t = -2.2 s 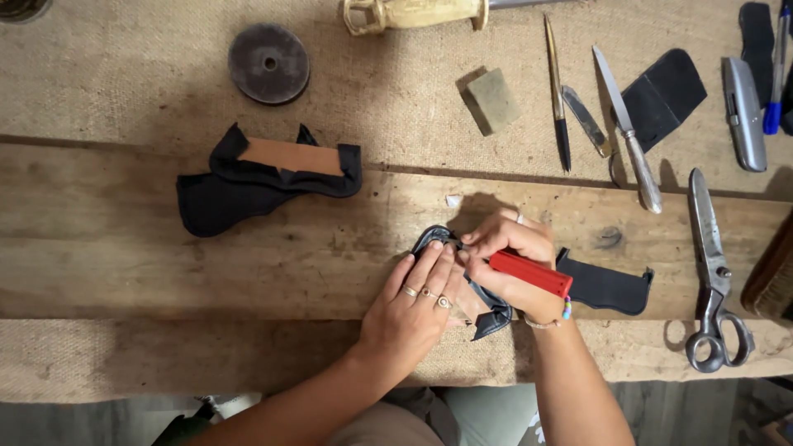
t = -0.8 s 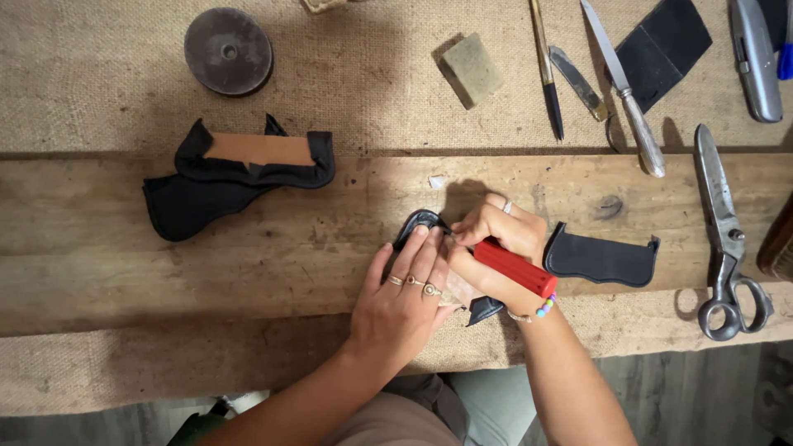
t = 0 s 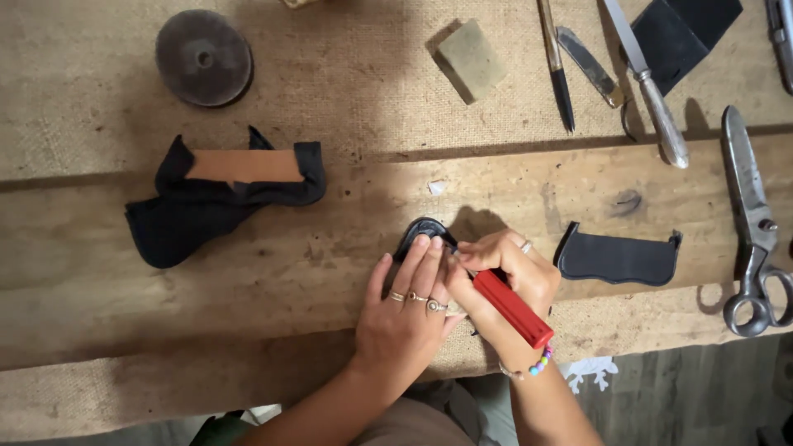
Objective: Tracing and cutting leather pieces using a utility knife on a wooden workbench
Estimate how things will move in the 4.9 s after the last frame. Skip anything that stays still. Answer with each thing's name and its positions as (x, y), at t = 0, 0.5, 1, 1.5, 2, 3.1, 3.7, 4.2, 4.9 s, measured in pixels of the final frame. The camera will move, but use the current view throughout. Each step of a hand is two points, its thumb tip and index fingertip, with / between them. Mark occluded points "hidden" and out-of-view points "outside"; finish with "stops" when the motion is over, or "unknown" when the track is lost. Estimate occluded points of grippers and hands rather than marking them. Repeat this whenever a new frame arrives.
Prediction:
red utility knife: (504, 301) (511, 306) (510, 314) (519, 319) (527, 319) (542, 327) (521, 367) (487, 360) (483, 356)
black and tan leather piece: (444, 258) (447, 258) (451, 260) (457, 266) (456, 272) (458, 275) (455, 278) (443, 274) (444, 280)
left hand: (456, 312)/(447, 258) (456, 306)/(448, 255) (452, 303)/(450, 258) (461, 301)/(451, 254) (457, 310)/(449, 254) (455, 313)/(450, 255) (464, 315)/(448, 257) (419, 259)/(415, 230) (424, 267)/(405, 252)
right hand: (455, 252)/(468, 273) (461, 257)/(473, 278) (463, 262)/(476, 278) (468, 269)/(483, 287) (474, 272)/(490, 289) (490, 272)/(505, 301) (498, 317)/(494, 311) (459, 340)/(469, 311) (459, 326)/(467, 319)

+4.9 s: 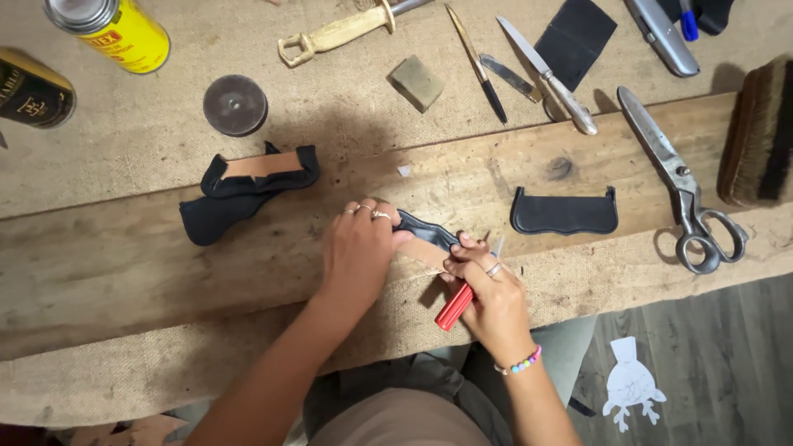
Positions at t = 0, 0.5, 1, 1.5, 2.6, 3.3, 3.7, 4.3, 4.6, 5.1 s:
red utility knife: (462, 297) (534, 286) (521, 230) (494, 242) (481, 245) (512, 237) (538, 258) (459, 264) (461, 233) (457, 231)
black and tan leather piece: (424, 243) (407, 247) (425, 220) (422, 242) (424, 248) (424, 248) (414, 254) (425, 238) stops
left hand: (409, 239)/(392, 227) (398, 232)/(397, 223) (438, 216)/(416, 211) (423, 215)/(416, 219) (420, 212)/(417, 219) (415, 222)/(420, 210) (429, 230)/(418, 217) (422, 198)/(411, 201) (420, 197)/(406, 207) (415, 213)/(403, 219)
right hand: (439, 275)/(445, 267) (506, 267)/(476, 250) (473, 215)/(492, 210) (447, 222)/(467, 224) (442, 215)/(458, 225) (470, 206)/(488, 213) (489, 225)/(507, 232) (439, 243)/(434, 212) (454, 216)/(425, 192) (459, 216)/(425, 195)

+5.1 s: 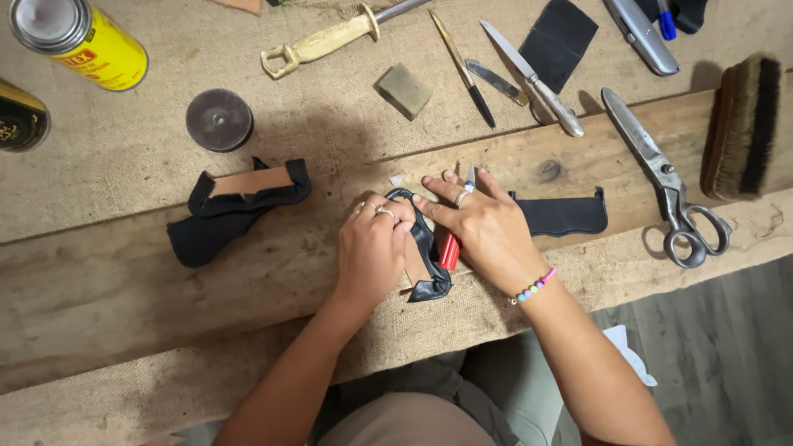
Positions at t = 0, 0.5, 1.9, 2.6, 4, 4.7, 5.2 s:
red utility knife: (454, 240) (453, 236) (484, 269) (465, 272) (470, 282) (487, 281) (494, 287)
black and tan leather piece: (419, 250) (420, 246) (411, 222) (402, 217) (402, 219) (408, 222) (408, 225)
left hand: (411, 225)/(400, 231) (429, 268)/(418, 264) (411, 231)/(410, 224) (411, 223)/(411, 223) (405, 223)/(406, 225) stops
right hand: (455, 225)/(420, 206) (447, 220)/(419, 203) (445, 235)/(457, 247) (431, 233)/(445, 251) (442, 245)/(450, 261) (449, 246)/(461, 263) (452, 255)/(463, 267)

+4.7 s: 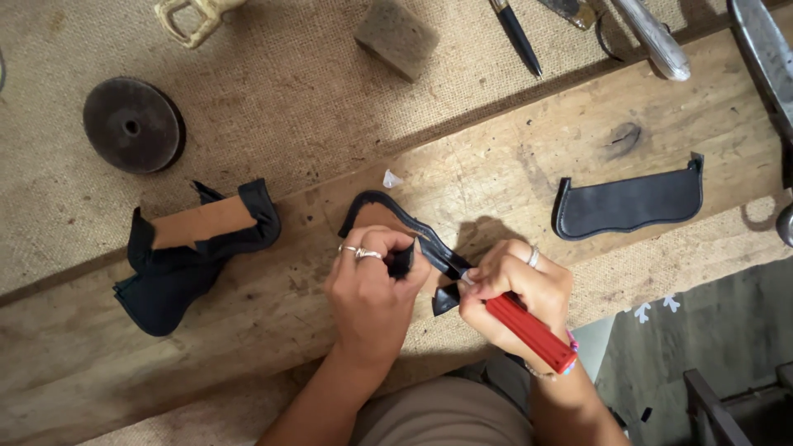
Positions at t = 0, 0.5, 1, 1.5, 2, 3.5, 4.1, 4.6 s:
red utility knife: (523, 326) (532, 330) (540, 338) (475, 368) (477, 368) (488, 270) (459, 401) (562, 362)
black and tan leather piece: (409, 243) (410, 243) (411, 247) (411, 253) (405, 262) (401, 250) (402, 278) (404, 274)
left hand: (407, 241)/(406, 247) (409, 241)/(405, 248) (409, 241)/(406, 245) (420, 282)/(418, 282) (429, 316)/(433, 311) (462, 295)/(460, 293) (421, 256)/(416, 251) (434, 259)/(412, 256)
right hand: (468, 271)/(485, 301) (472, 282)/(488, 301) (481, 293)/(501, 310) (451, 331)/(449, 310) (456, 337)/(450, 321) (477, 248)/(442, 248) (458, 364)/(427, 353) (504, 338)/(494, 313)

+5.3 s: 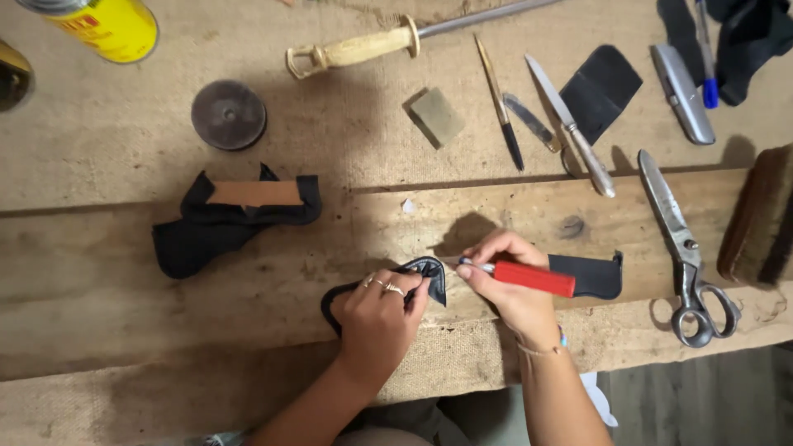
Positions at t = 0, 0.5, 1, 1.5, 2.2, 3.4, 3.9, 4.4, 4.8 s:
red utility knife: (524, 276) (502, 272) (496, 275) (503, 275) (495, 290) (500, 320) (503, 323) (524, 354) (445, 370)
left hand: (427, 280)/(415, 289) (413, 283)/(410, 295) (409, 280)/(400, 290) (394, 290)/(396, 309) (385, 284)/(392, 319) (383, 286)/(389, 318) (390, 291)/(390, 311) (400, 296)/(393, 316) (406, 301)/(389, 316)
right hand: (459, 271)/(478, 268) (439, 272)/(458, 272) (433, 277)/(453, 274) (437, 280)/(457, 276) (431, 282)/(450, 284) (442, 282)/(460, 294) (446, 284)/(463, 297) (472, 313)/(489, 323) (425, 333)/(427, 308)

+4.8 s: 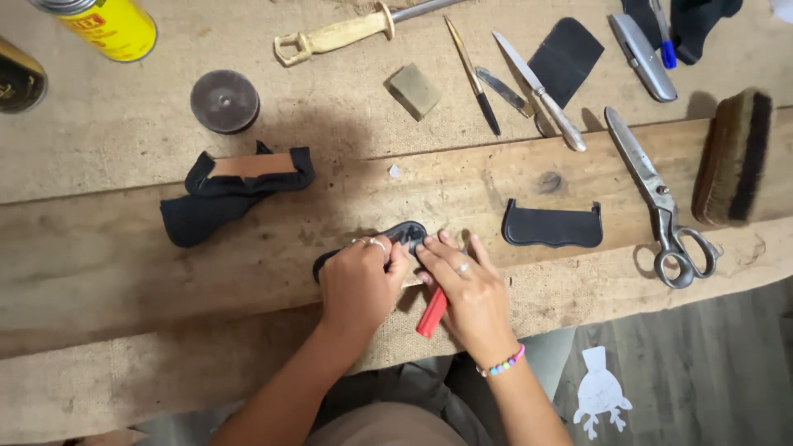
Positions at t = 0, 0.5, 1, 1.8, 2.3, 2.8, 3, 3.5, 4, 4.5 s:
red utility knife: (437, 305) (459, 303) (498, 254) (473, 246) (473, 246) (469, 250) (470, 250) (484, 249) (479, 247) (494, 267)
left hand: (398, 250)/(383, 264) (417, 236)/(392, 232) (400, 231)/(390, 245) (398, 234)/(392, 243) (394, 232)/(393, 244) (397, 235)/(394, 244) (397, 236)/(396, 243) (398, 235)/(395, 247) (396, 242)/(394, 251) (410, 237)/(401, 239)
right hand: (416, 273)/(417, 250) (430, 278)/(429, 254) (452, 241)/(470, 239) (430, 231)/(449, 239) (429, 229)/(448, 236) (427, 226)/(448, 240) (430, 226)/(449, 243) (436, 232)/(460, 240) (437, 232)/(456, 237) (449, 241)/(473, 247)

